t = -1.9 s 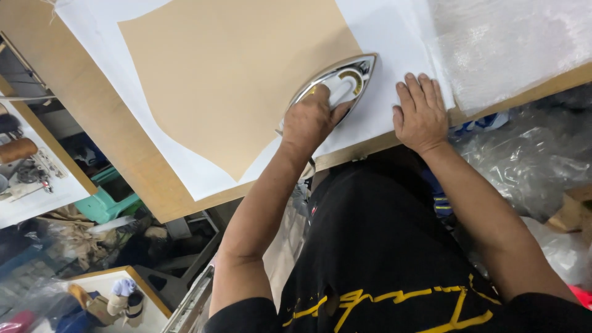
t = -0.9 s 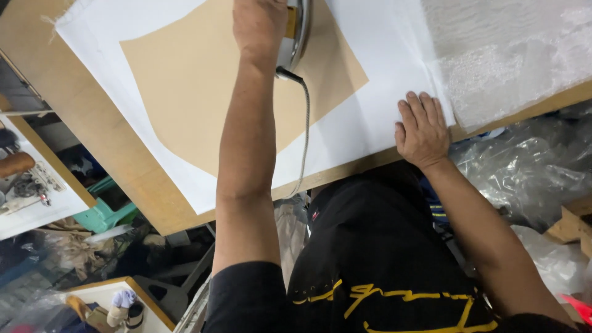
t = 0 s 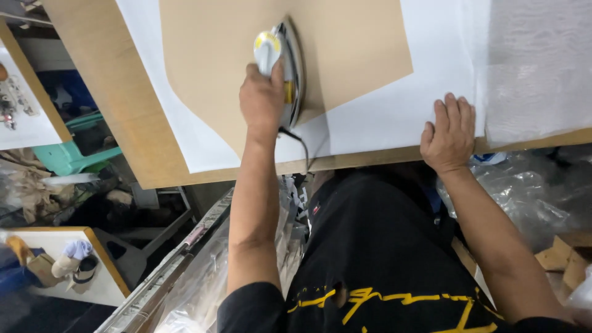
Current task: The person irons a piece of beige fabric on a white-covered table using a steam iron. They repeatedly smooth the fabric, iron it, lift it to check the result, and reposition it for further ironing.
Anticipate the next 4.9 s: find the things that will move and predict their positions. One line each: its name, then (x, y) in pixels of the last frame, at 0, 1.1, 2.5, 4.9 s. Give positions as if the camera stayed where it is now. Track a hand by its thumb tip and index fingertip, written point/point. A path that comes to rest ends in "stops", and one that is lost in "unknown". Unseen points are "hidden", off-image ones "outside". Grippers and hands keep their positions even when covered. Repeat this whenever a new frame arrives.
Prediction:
white steam iron: (278, 74) outside (180, 55) (97, 111)
beige fabric piece: (301, 51) (301, 51) (301, 51) (261, 77)
left hand: (280, 61)/(264, 78) outside (176, 44)/(164, 57) (185, 103)/(187, 107)
right hand: (430, 122)/(438, 102) (427, 120)/(435, 101) (426, 126)/(435, 108) (436, 30)/(448, 27)

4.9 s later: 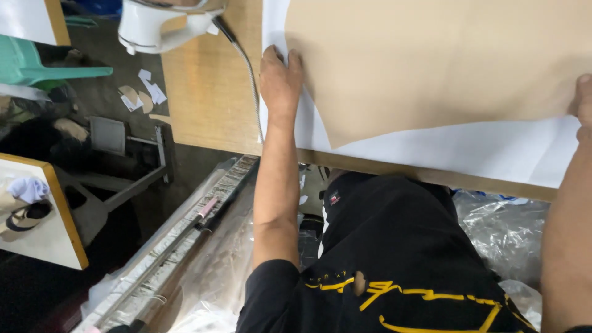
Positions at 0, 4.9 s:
beige fabric piece: (430, 60) outside
left hand: (291, 53)/(284, 58) outside
right hand: (587, 74)/(586, 73) outside

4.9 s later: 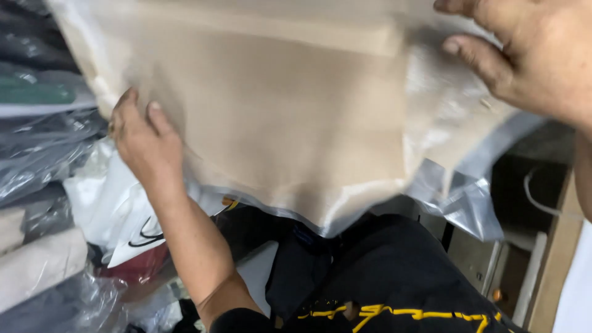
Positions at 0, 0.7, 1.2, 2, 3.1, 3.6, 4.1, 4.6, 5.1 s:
beige fabric piece: (273, 120) (569, 219) hidden hidden hidden hidden hidden hidden hidden
left hand: (151, 108)/(133, 90) (553, 307)/(569, 290) outside outside outside outside outside outside outside
right hand: (451, 41)/(446, 6) outside outside outside outside outside outside outside outside

